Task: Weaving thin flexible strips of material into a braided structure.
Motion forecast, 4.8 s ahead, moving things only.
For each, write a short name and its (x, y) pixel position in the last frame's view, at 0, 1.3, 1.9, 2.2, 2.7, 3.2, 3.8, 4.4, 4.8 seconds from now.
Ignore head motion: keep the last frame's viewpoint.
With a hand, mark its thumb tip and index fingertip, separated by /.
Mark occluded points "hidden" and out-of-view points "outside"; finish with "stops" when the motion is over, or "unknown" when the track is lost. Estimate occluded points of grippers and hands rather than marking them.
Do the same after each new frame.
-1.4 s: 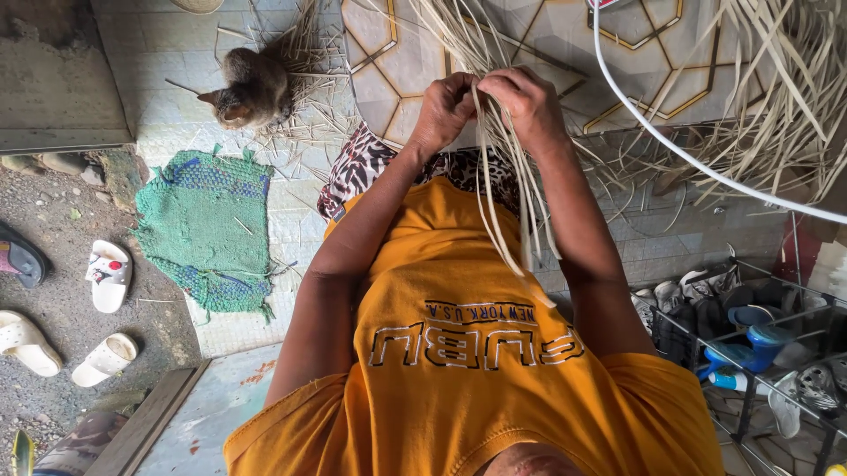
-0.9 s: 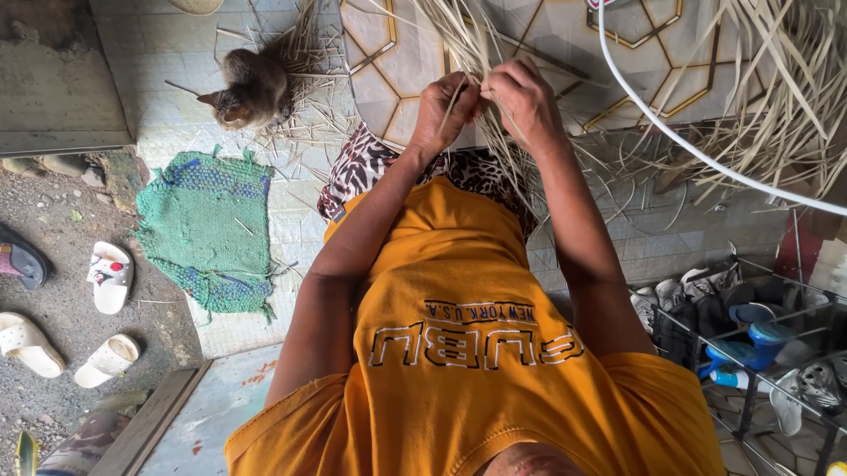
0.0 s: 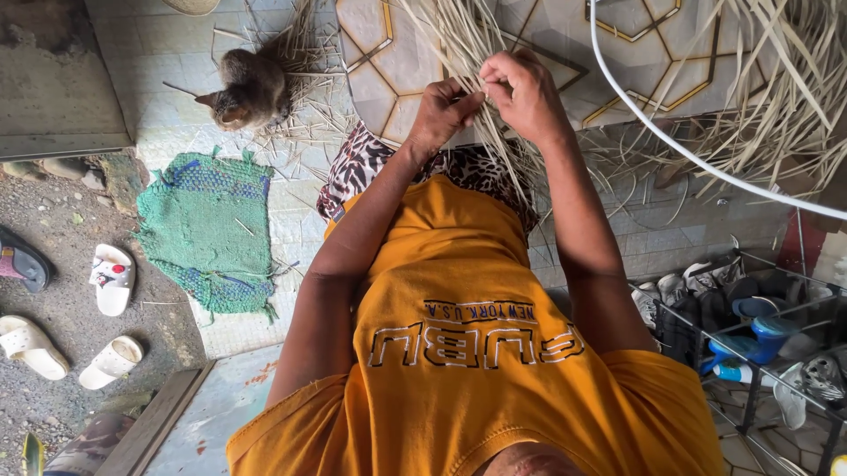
braided bundle of pale leaf strips: (476, 87) (487, 103) (491, 85) (487, 73) (477, 70) (476, 67) (475, 76) (476, 83) (477, 88)
left hand: (482, 98)/(471, 112) (486, 112)/(483, 121) (476, 84)/(472, 95) (469, 82)/(471, 86) (459, 73)/(462, 79) (451, 78)/(449, 71) (471, 85)/(468, 69) (466, 101)/(461, 97) (457, 87)/(455, 90)
right hand: (489, 83)/(489, 80) (484, 79)/(487, 83) (498, 122)/(498, 120) (490, 103)/(505, 77) (490, 101)/(487, 90) (475, 117)/(488, 121) (477, 76)/(477, 77) (420, 116)/(413, 128) (484, 104)/(493, 109)

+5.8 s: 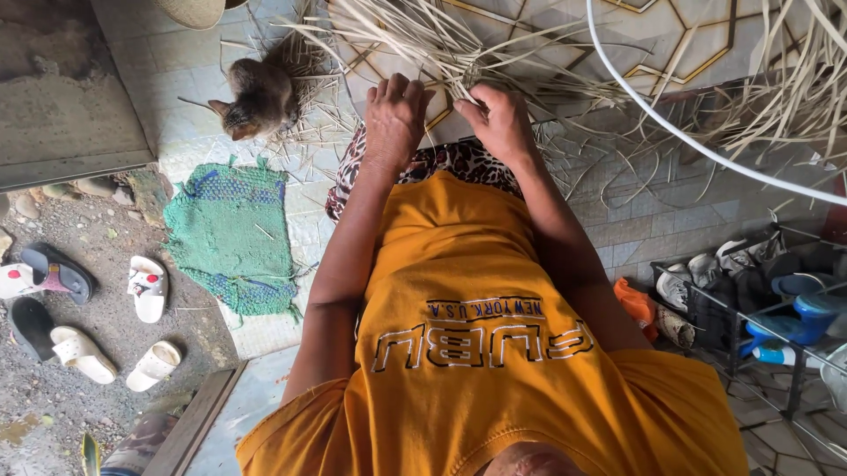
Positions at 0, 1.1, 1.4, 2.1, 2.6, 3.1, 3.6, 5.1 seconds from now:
left hand: (431, 91)/(417, 91) (441, 90)/(431, 73) (447, 97)/(424, 130) (448, 100)/(451, 104) (452, 102)/(457, 100) (450, 94)/(456, 96) (439, 94)/(445, 90) (438, 92)/(440, 93)
right hand: (458, 102)/(474, 110) (464, 115)/(469, 119) (463, 116)/(465, 114) (462, 112)/(468, 116) (468, 104)/(467, 108) (473, 91)/(470, 106) (463, 59)/(455, 30) (459, 74)/(460, 71)

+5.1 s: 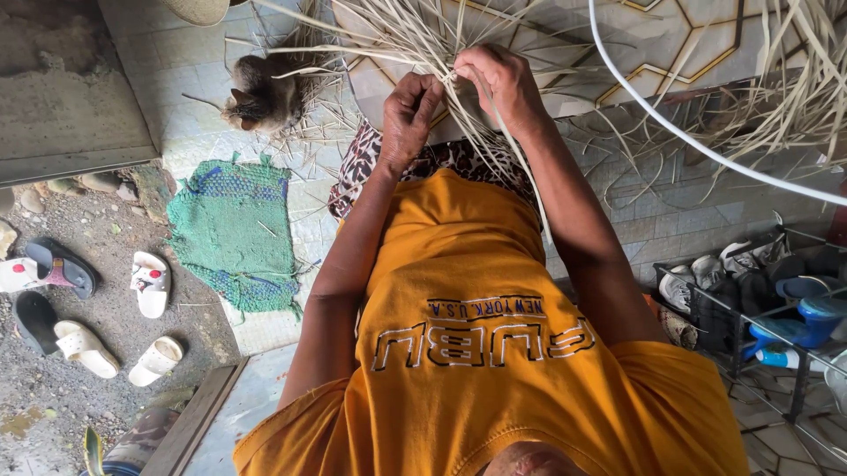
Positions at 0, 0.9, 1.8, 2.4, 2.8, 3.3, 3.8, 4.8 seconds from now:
left hand: (439, 88)/(442, 90) (443, 90)/(447, 88) (435, 89)/(434, 86) (432, 86)/(446, 94) (448, 80)/(448, 86) (452, 91)/(459, 84) (450, 83)/(452, 94) (453, 85)/(449, 98)
right hand: (461, 70)/(461, 68) (452, 73)/(449, 70) (461, 85)/(454, 84) (463, 88)/(455, 85) (461, 84)/(450, 79) (459, 70)/(455, 64) (459, 76)/(458, 73) (465, 76)/(464, 79)

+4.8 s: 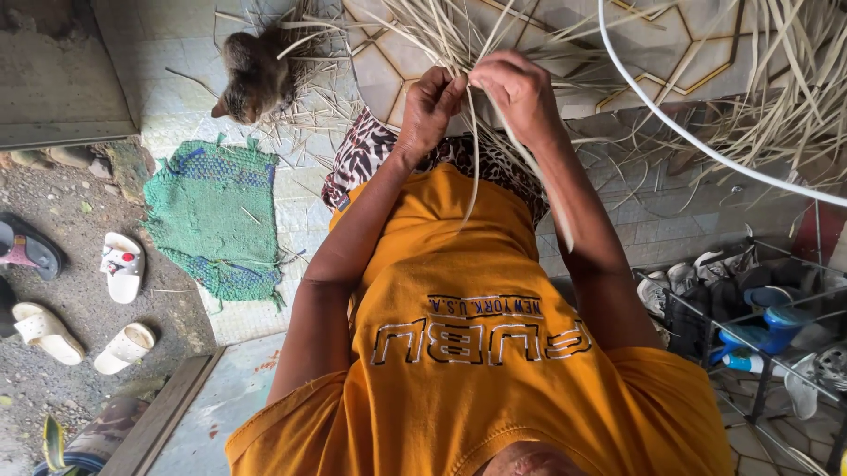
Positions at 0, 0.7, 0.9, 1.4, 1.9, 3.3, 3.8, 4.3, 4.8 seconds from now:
braided bundle of pale leaf strips: (464, 77) (465, 84) (465, 84) (468, 79) (472, 88) (473, 99) stops
left hand: (465, 84)/(460, 96) (452, 89)/(455, 94) (457, 94)/(455, 102) (459, 88)/(462, 94) (471, 95)/(467, 87) (461, 86)/(458, 99) (461, 113)/(464, 95) (457, 94)/(462, 92) (479, 140)/(477, 145)
right hand: (477, 75)/(476, 79) (472, 70)/(476, 82) (477, 60)/(480, 77) (476, 84)/(479, 89) (475, 81)/(475, 80) (471, 123)/(501, 138) (473, 119)/(502, 134) (471, 120)/(486, 133) (475, 116)/(489, 127)

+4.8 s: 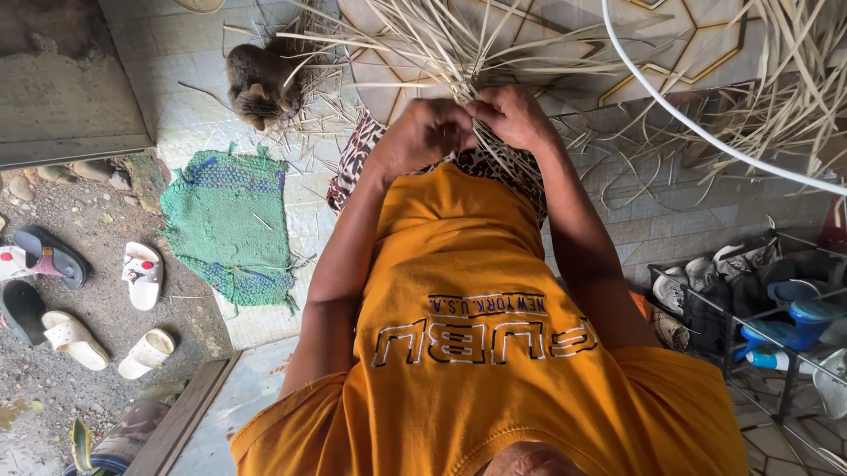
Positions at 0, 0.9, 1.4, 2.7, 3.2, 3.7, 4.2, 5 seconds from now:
left hand: (471, 135)/(470, 140) (451, 100)/(455, 101) (453, 92)/(455, 102) (459, 100)/(463, 100) (449, 91)/(455, 78) (459, 88)/(459, 87) (472, 95)/(478, 87) (468, 91)/(469, 105)
right hand: (470, 111)/(485, 121) (469, 108)/(469, 122) (493, 76)/(494, 77) (464, 74)/(459, 85) (469, 93)/(465, 91) (470, 95)/(462, 91) (478, 71)/(474, 74) (470, 78)/(470, 77)

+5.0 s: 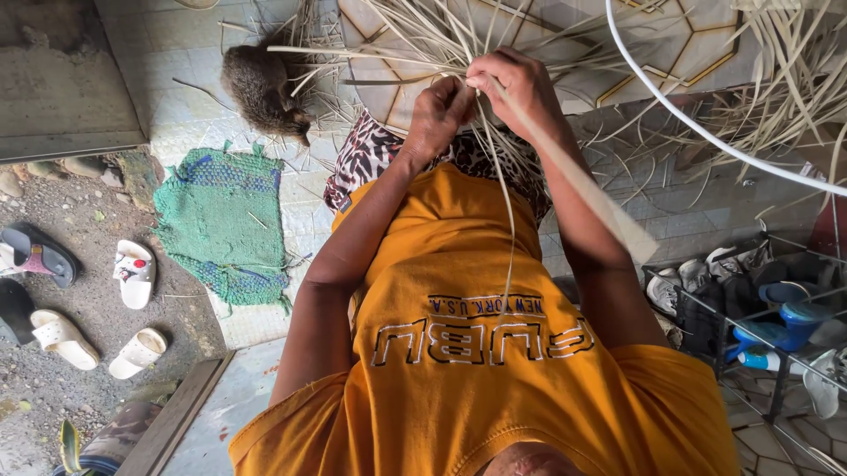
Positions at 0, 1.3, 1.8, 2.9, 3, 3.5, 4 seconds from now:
left hand: (471, 90)/(471, 104) (459, 89)/(460, 99) (459, 92)/(462, 94) (446, 111)/(453, 82) (450, 80)/(454, 78) (464, 91)/(463, 94) (473, 93)/(470, 100)
right hand: (472, 77)/(473, 76) (475, 57)/(479, 60) (465, 80)/(471, 68) (462, 103)/(457, 113) (475, 125)/(468, 150) (479, 80)/(471, 73) (476, 88)/(479, 81)

